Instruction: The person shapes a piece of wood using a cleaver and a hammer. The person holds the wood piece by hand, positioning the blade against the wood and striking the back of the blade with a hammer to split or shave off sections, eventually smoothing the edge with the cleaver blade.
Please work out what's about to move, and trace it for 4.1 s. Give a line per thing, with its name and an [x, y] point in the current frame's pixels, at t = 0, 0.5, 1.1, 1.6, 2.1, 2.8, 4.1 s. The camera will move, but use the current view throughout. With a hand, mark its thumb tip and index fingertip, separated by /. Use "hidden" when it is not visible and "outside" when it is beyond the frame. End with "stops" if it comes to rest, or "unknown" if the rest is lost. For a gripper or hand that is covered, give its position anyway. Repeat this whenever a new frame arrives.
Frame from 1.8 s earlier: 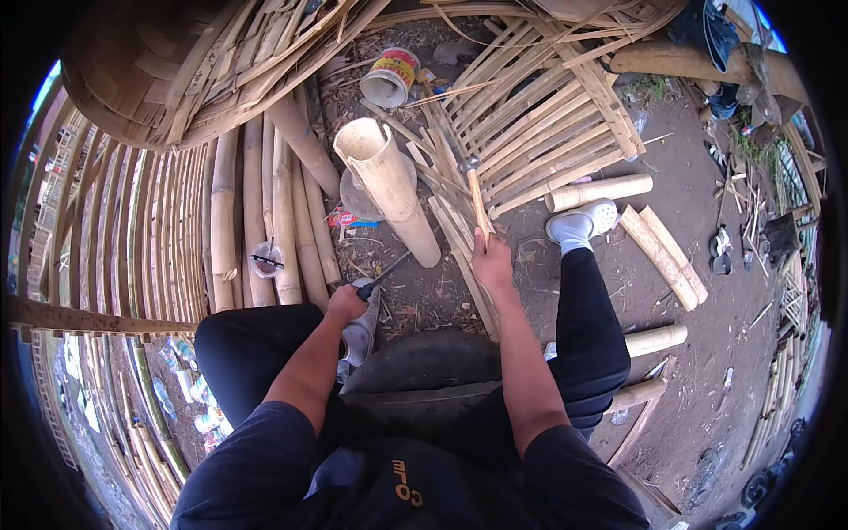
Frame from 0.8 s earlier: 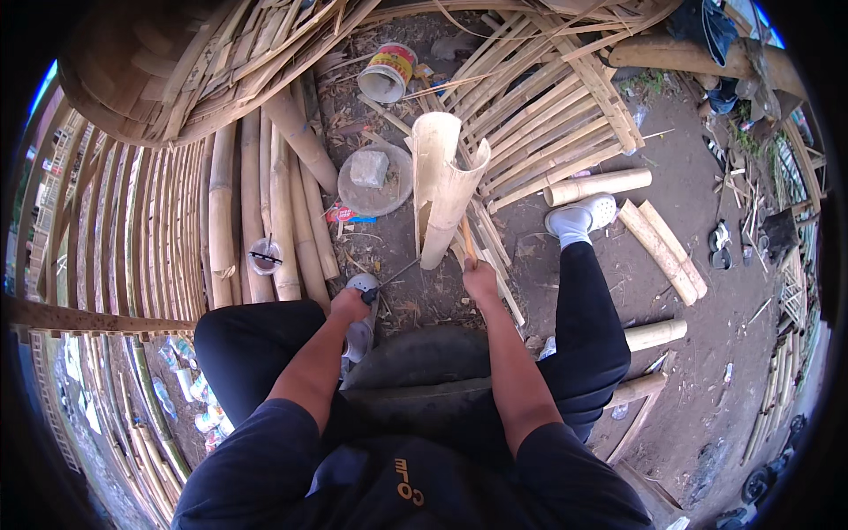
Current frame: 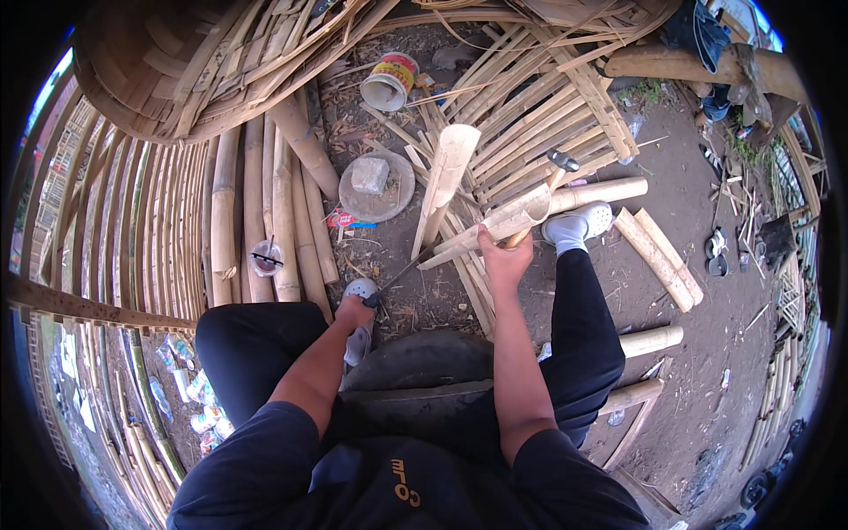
black-handled cleaver: [391, 284] [400, 262] [413, 269] [421, 275] [417, 273] [420, 276] [331, 273]
wooden-handled hammer: [543, 196] [598, 225] [624, 230] [627, 218] [643, 200] [621, 193] [505, 210]
split bamboo half: [443, 185] [369, 209] [390, 226] [401, 229] [397, 231] [406, 236] [398, 255]
split bamboo half: [493, 227] [540, 218] [560, 224] [550, 228] [550, 231] [546, 232] [436, 205]
left hand: [370, 312]/[365, 306] [384, 301]/[377, 303] [396, 309]/[390, 311] [400, 311]/[393, 317] [393, 314]/[386, 318] [398, 305]/[387, 309] [340, 286]/[319, 308]
right hand: [480, 228]/[508, 215] [539, 221]/[567, 212] [563, 232]/[593, 221] [567, 240]/[588, 218] [579, 222]/[598, 211] [573, 215]/[584, 207] [497, 231]/[505, 255]

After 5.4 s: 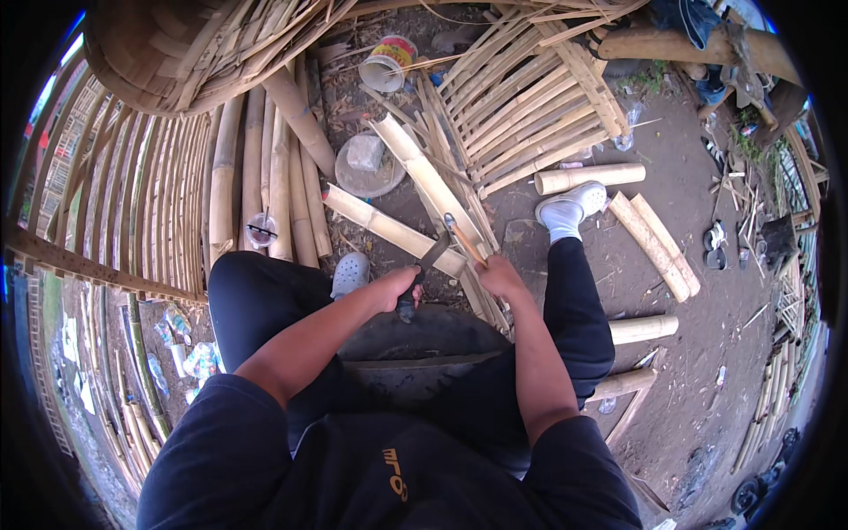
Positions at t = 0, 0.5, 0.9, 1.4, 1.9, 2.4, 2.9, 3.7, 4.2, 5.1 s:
black-handled cleaver: [425, 264] [422, 265] [440, 292] [386, 255] [341, 188] [336, 197] [343, 197] [335, 193] [303, 191] [323, 193]
wooden-handled hammer: [468, 246] [408, 145] [465, 263] [473, 242] [445, 267] [451, 274] stops
split bamboo half: [392, 231] [392, 231] [419, 268] [432, 278] [417, 271] [417, 271] [417, 271] [417, 271] [417, 271] [435, 273]
split bamboo half: [431, 183] [431, 183] [431, 183] [431, 183] [431, 183] [425, 175] [425, 175] [306, 146] [310, 148] [293, 148]
left hand: [420, 269]/[420, 278] [420, 272]/[420, 284] [431, 289]/[429, 302] [385, 248]/[389, 259] [328, 187]/[336, 203] [333, 191]/[333, 202] [341, 199]/[342, 211] [337, 195]/[343, 205] [301, 181]/[307, 187] [319, 185]/[322, 193]
right hand: [476, 261]/[488, 270] [441, 180]/[455, 183] [484, 274]/[496, 280] [486, 261]/[494, 270] [465, 287]/[477, 276] [459, 258]/[487, 237] [463, 260]/[486, 237] [364, 190]/[381, 197] [367, 189]/[380, 179] [411, 280]/[425, 246]

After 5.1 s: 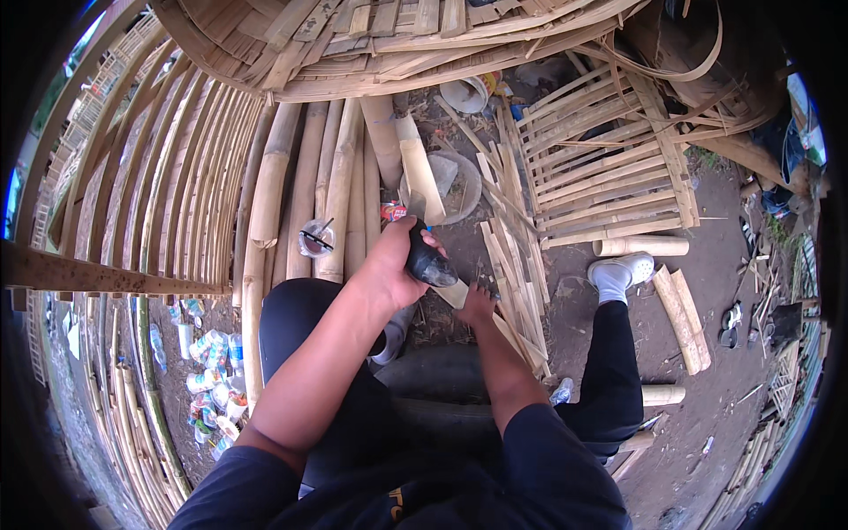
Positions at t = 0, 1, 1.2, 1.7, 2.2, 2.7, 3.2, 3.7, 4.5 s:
black-handled cleaver: [419, 228] [451, 203] [430, 178] [412, 180] [438, 162] [478, 192] [492, 206] [488, 197] [505, 199]
wooden-handled hammer: [510, 334] [510, 334] [510, 334] hidden hidden hidden hidden hidden [516, 315]
split bamboo half: [488, 315] [502, 222] [526, 218] [503, 232] [488, 206] [504, 201] [494, 200] [486, 194] [504, 227]
left hand: [415, 216]/[419, 227] [450, 191]/[452, 203] [431, 174]/[435, 189] [413, 170]/[417, 182] [450, 193]/[443, 219] [473, 232]/[465, 258] [483, 242]/[472, 267] [482, 240]/[472, 264] [493, 235]/[483, 261]
right hand: [456, 313]/[477, 281] [508, 273]/[536, 235] [516, 266]/[551, 237] [475, 249]/[520, 236] [466, 232]/[504, 226] [465, 234]/[502, 232] [475, 240]/[502, 232] [475, 241]/[503, 232] [512, 346]/[532, 331]

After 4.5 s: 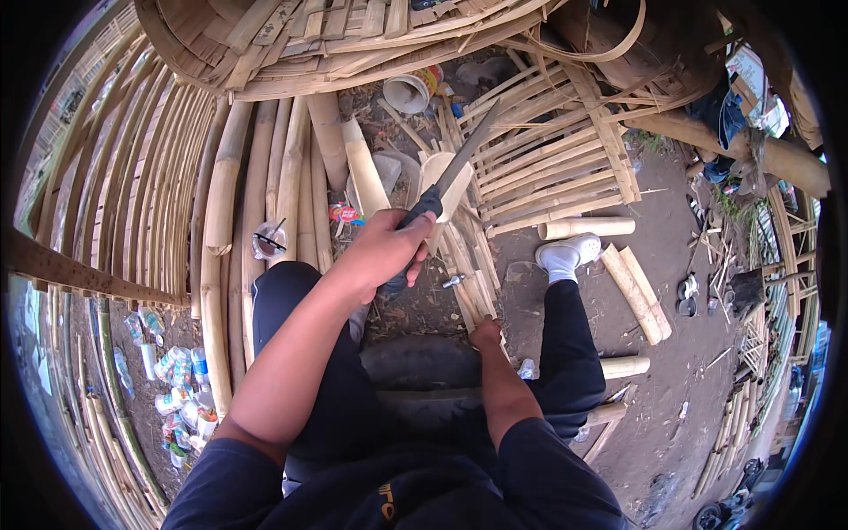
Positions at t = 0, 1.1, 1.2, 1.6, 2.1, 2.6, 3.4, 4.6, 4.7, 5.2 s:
black-handled cleaver: [444, 183] [458, 172] [458, 169] [447, 189] [446, 202] [434, 204] [438, 220] [388, 185] [388, 180] [403, 183]
wooden-handled hammer: [469, 305] [460, 301] [460, 298] [483, 258] [548, 229] [513, 215] [514, 226] [532, 246] [533, 244] [519, 224]
split bamboo half: [441, 196] [460, 196] [459, 193] [448, 207] [434, 213] [423, 211] [431, 219] [388, 207] [388, 205] [404, 204]
left hand: [435, 216]/[428, 242] [446, 198]/[442, 221] [444, 199]/[440, 223] [432, 218]/[429, 243] [424, 261]/[401, 273] [412, 267]/[396, 272] [414, 274]/[398, 285] [378, 242]/[365, 240] [378, 245]/[366, 246] [393, 241]/[369, 246]
right hand: [469, 335]/[486, 318] [462, 326]/[471, 321] [462, 324]/[471, 320] [484, 284]/[489, 290] [544, 267]/[529, 279] [518, 255]/[517, 272] [506, 257]/[519, 282] [528, 275]/[533, 294] [528, 277]/[533, 297] [521, 263]/[529, 282]

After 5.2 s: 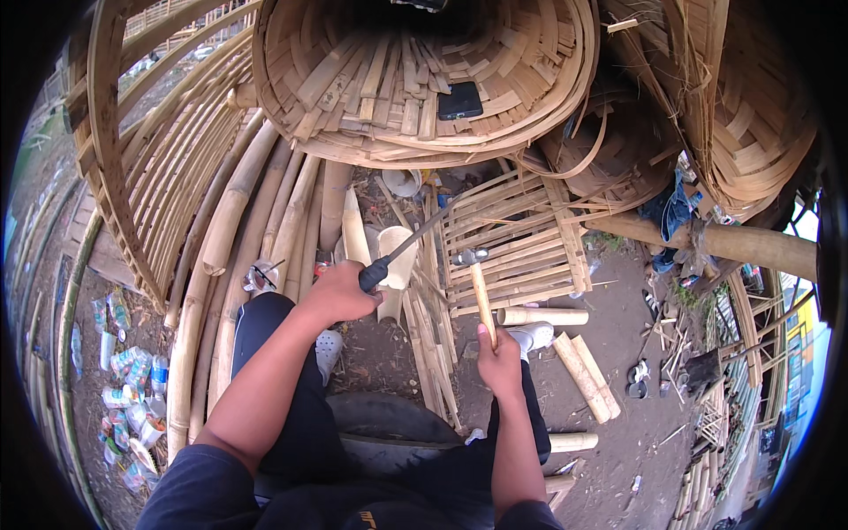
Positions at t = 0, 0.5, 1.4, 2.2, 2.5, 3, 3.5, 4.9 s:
black-handled cleaver: [398, 250] [406, 269] [414, 280] [416, 303] [412, 294] [403, 294] [388, 269] [393, 287]
wooden-handled hammer: [482, 299] [674, 313] [693, 327] [678, 272] [466, 334] [671, 268] [449, 362] [450, 325]
split bamboo half: [395, 268] [402, 277] [410, 281] [415, 291] [409, 280] [406, 282] [388, 262] [394, 274]
left hand: [382, 295]/[359, 297] [371, 302]/[357, 293] [365, 307]/[365, 300] [363, 318]/[362, 309] [362, 310]/[361, 301] [358, 312]/[353, 302] [351, 296]/[344, 291] [350, 310]/[346, 303]
right hand: [481, 328]/[486, 346] [637, 304]/[605, 301] [673, 326]/[645, 305] [649, 285]/[625, 285] [463, 353]/[468, 365] [650, 289]/[629, 296] [451, 370]/[453, 386] [446, 341]/[447, 352]

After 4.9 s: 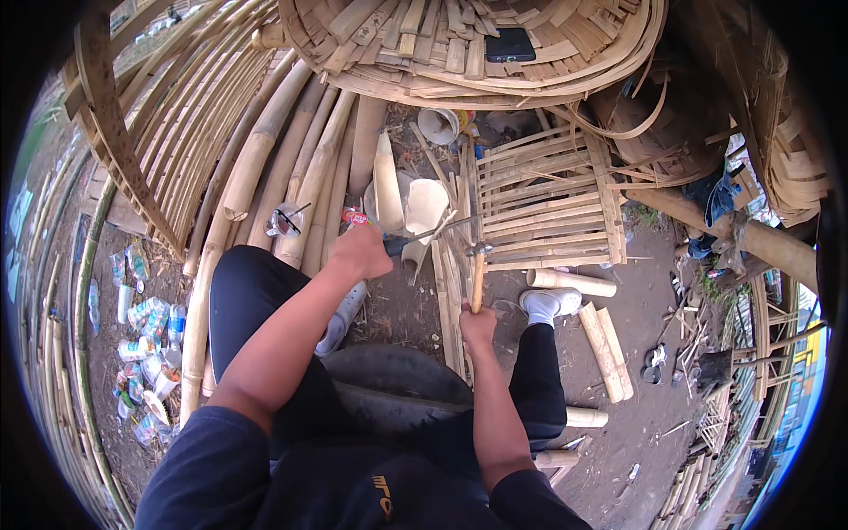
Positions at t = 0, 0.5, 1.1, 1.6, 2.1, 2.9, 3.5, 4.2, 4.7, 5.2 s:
black-handled cleaver: [421, 236] [412, 247] [413, 249] [403, 229] [428, 250] [400, 229] [409, 265] [427, 275] [416, 270] [420, 274]
wooden-handled hammer: [477, 281] [651, 256] [678, 231] [501, 284] [642, 232] [576, 238] [473, 284] [564, 269] [467, 292] [472, 300]
split bamboo half: [423, 223] [422, 224] [419, 226] [395, 208] [441, 225] [394, 222] [416, 237] [441, 249] [429, 244] [435, 252]
left hand: [374, 258]/[370, 251] [372, 271]/[367, 263] [373, 272]/[367, 265] [365, 262]/[358, 257] [387, 266]/[381, 260] [371, 262]/[363, 267] [367, 291]/[364, 284] [375, 291]/[375, 283] [368, 284]/[366, 277] [373, 289]/[371, 283]
right hand: [471, 296]/[471, 309] [606, 220]/[588, 251] [661, 252]/[625, 249] [499, 287]/[484, 309] [643, 248]/[606, 261] [564, 259]/[549, 283] [474, 305]/[474, 328] [548, 294]/[529, 315] [470, 313]/[468, 332] [470, 318]/[470, 336]

